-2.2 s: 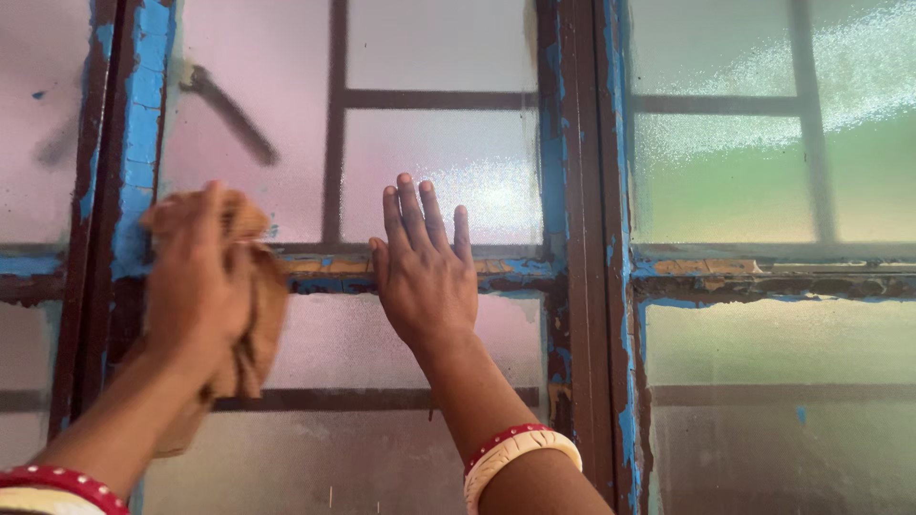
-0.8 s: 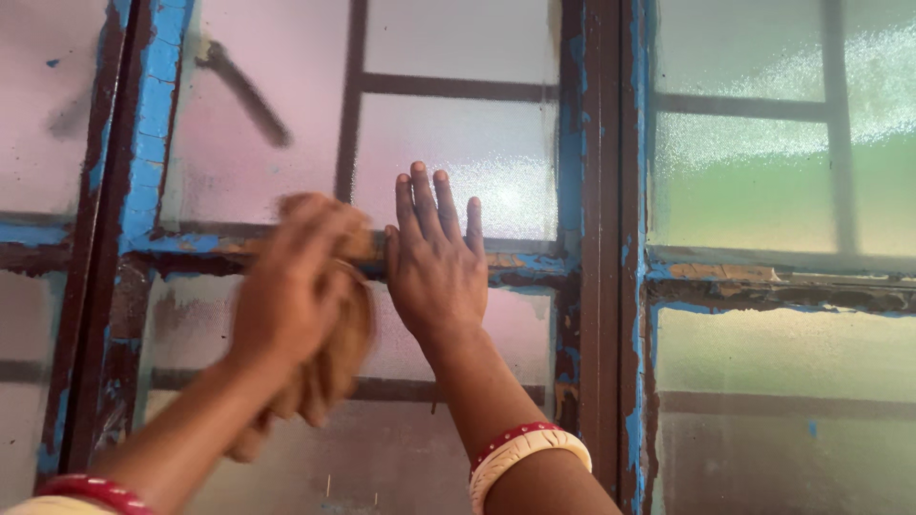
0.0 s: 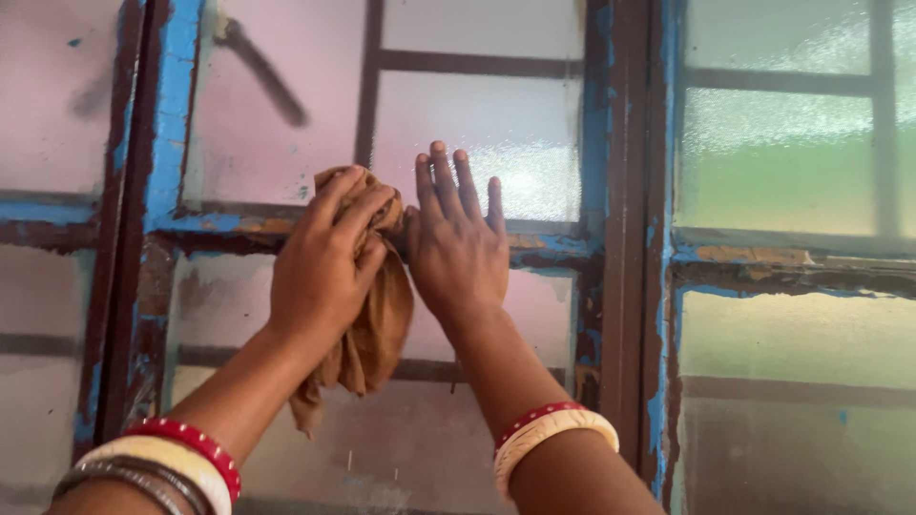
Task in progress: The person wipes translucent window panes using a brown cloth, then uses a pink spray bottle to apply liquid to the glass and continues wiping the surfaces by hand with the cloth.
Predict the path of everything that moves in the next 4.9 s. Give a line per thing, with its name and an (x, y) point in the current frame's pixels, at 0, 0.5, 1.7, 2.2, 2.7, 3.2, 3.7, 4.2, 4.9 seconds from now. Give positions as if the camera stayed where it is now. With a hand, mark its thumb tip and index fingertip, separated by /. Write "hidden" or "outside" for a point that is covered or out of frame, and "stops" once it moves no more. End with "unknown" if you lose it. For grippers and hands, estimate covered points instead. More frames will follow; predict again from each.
brown cloth: (365, 286) (317, 288) (264, 280) (262, 291) (287, 288) (321, 305) (257, 297) (210, 309) (278, 315)
left hand: (376, 244)/(382, 193) (322, 239)/(321, 192) (282, 206)/(262, 169) (270, 212)/(259, 176) (303, 238)/(302, 196) (344, 258)/(351, 216) (277, 244)/(267, 201) (224, 252)/(210, 203) (294, 261)/(287, 214)

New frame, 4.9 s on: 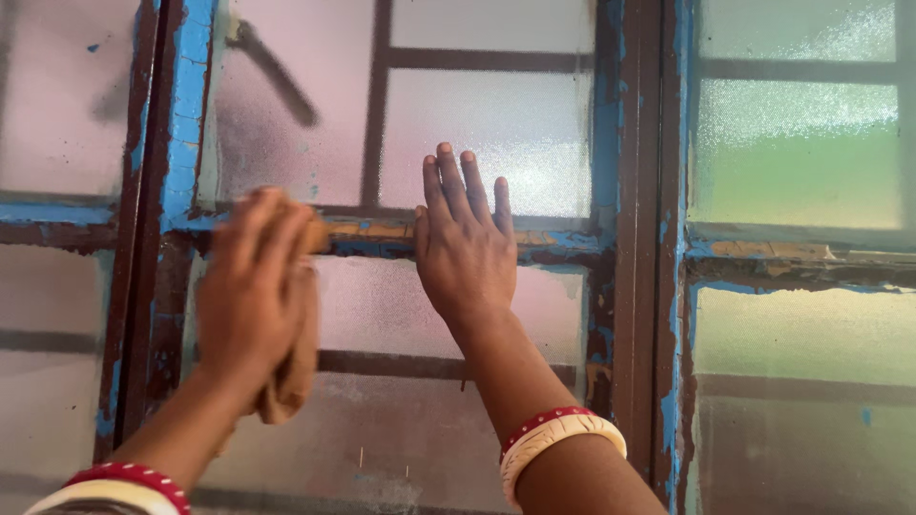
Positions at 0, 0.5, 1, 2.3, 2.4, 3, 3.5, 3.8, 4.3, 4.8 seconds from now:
brown cloth: (289, 312) (349, 324) (312, 313) (245, 331) (279, 331) (259, 352) (248, 377) (273, 374) (295, 403) (336, 420)
left hand: (305, 259)/(297, 212) (369, 280)/(369, 232) (331, 258)/(324, 214) (245, 262)/(219, 218) (295, 270)/(276, 225) (275, 287)/(249, 236) (266, 313)/(239, 255) (297, 325)/(269, 270) (300, 310)/(264, 269) (345, 336)/(305, 295)
right hand: (420, 210)/(433, 159) (422, 209)/(434, 158) (423, 212)/(434, 161) (383, 255)/(402, 195) (384, 254)/(401, 194) (383, 255)/(400, 195) (386, 264)/(392, 202) (385, 267)/(385, 203) (378, 278)/(380, 213) (399, 334)/(395, 263)

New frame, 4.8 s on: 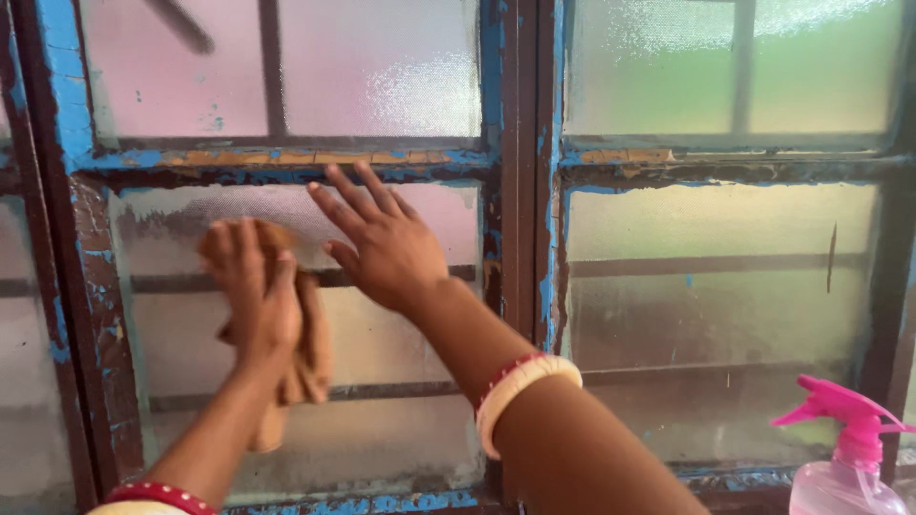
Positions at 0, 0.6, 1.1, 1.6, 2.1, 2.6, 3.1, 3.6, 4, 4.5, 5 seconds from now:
brown cloth: (286, 326) (431, 281) (346, 299) (419, 299) (409, 292) (412, 299) (390, 352) (371, 342) (376, 277) (463, 262) (512, 254)
left hand: (283, 255)/(239, 221) (311, 284)/(259, 245) (330, 325)/(239, 256) (353, 332)/(252, 259) (346, 341)/(254, 260) (338, 345)/(252, 261) (336, 354)/(256, 260) (338, 351)/(257, 263) (338, 353)/(258, 264) (383, 339)/(330, 254) (478, 336)/(452, 210)
right hand: (328, 245)/(315, 182) (425, 286)/(426, 208) (321, 291)/(302, 229) (417, 297)/(425, 235) (415, 291)/(407, 230) (416, 286)/(401, 227) (396, 366)/(364, 332) (363, 336)/(332, 277) (372, 265)/(368, 195) (456, 261)/(418, 212) (518, 243)/(507, 177)

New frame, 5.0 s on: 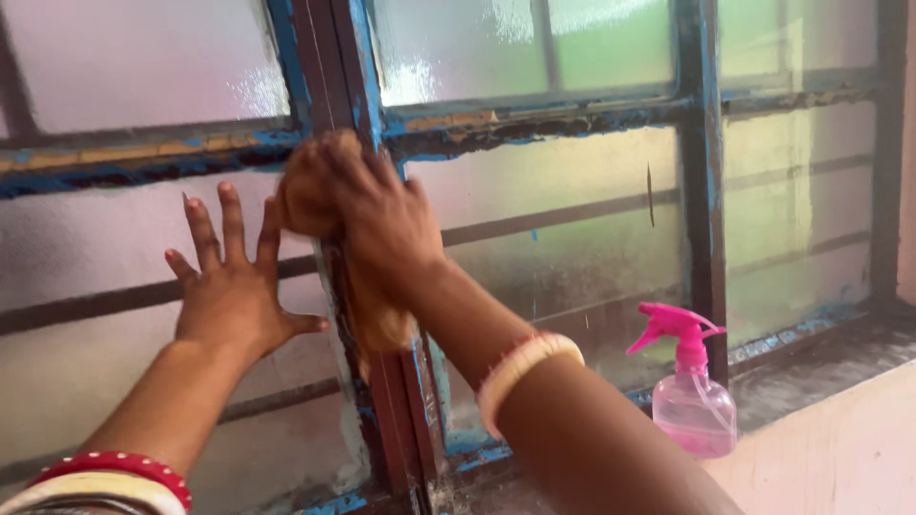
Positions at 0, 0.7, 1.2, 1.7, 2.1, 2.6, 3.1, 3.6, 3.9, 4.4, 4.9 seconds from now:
brown cloth: (343, 236) (322, 223) (338, 263) (348, 301) (337, 261) (334, 214) (340, 262) (361, 377) (356, 291) (370, 426) (245, 407)
left hand: (328, 329)/(271, 198) (307, 329)/(271, 209) (325, 332)/(274, 210) (326, 330)/(273, 214) (328, 331)/(274, 218) (321, 331)/(271, 218) (326, 335)/(270, 222) (281, 359)/(272, 263) (331, 390)/(272, 279) (295, 421)/(257, 345) (206, 435)/(151, 382)
right hand: (350, 224)/(319, 153) (328, 198)/(327, 127) (344, 239)/(328, 177) (347, 283)/(334, 228) (346, 231)/(330, 172) (350, 188)/(337, 120) (354, 237)/(339, 175) (368, 362)/(353, 307) (373, 273)/(360, 215) (373, 421)/(357, 369) (246, 394)/(226, 335)

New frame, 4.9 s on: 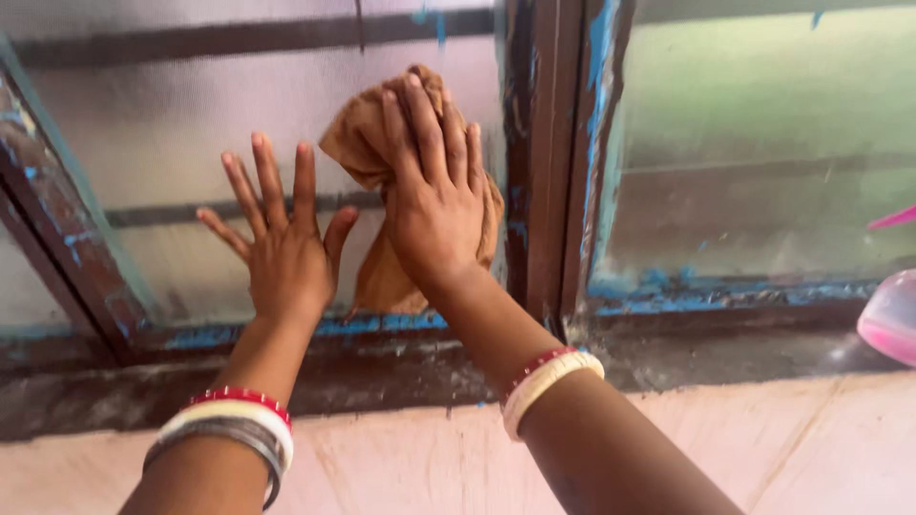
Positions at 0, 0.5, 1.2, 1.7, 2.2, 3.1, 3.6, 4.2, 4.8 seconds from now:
brown cloth: (401, 186) (455, 172) (422, 237) (509, 223) (643, 86) outside outside outside outside
left hand: (357, 212)/(306, 146) (365, 213)/(312, 144) (361, 222)/(313, 150) (397, 221)/(342, 137) outside outside outside outside outside
right hand: (400, 174)/(388, 93) (471, 167)/(464, 80) (419, 224)/(395, 160) (520, 218)/(492, 143) (668, 73)/outside outside outside outside outside

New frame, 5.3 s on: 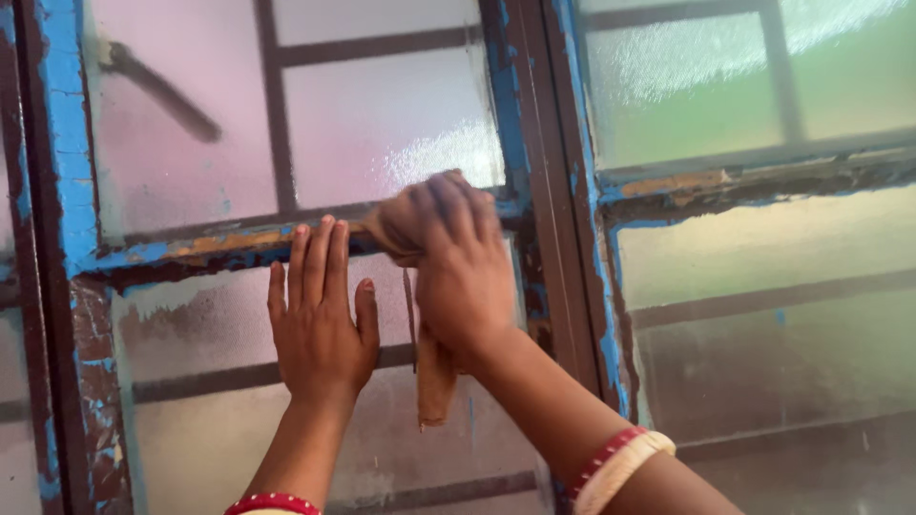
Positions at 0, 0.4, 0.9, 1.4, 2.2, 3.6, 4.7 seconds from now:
brown cloth: (426, 279) (458, 289) (417, 281) (491, 275) (473, 288) (446, 327) (475, 365)
left hand: (365, 283)/(339, 225) (360, 285)/(335, 225) (355, 289)/(332, 231) (357, 292)/(333, 231) (358, 298)/(316, 240) (312, 337)/(268, 281) (284, 433)/(238, 381)
right hand: (435, 251)/(423, 186) (446, 267)/(416, 195) (426, 259)/(405, 189) (476, 245)/(459, 175) (451, 267)/(439, 190) (436, 297)/(435, 228) (478, 353)/(464, 276)

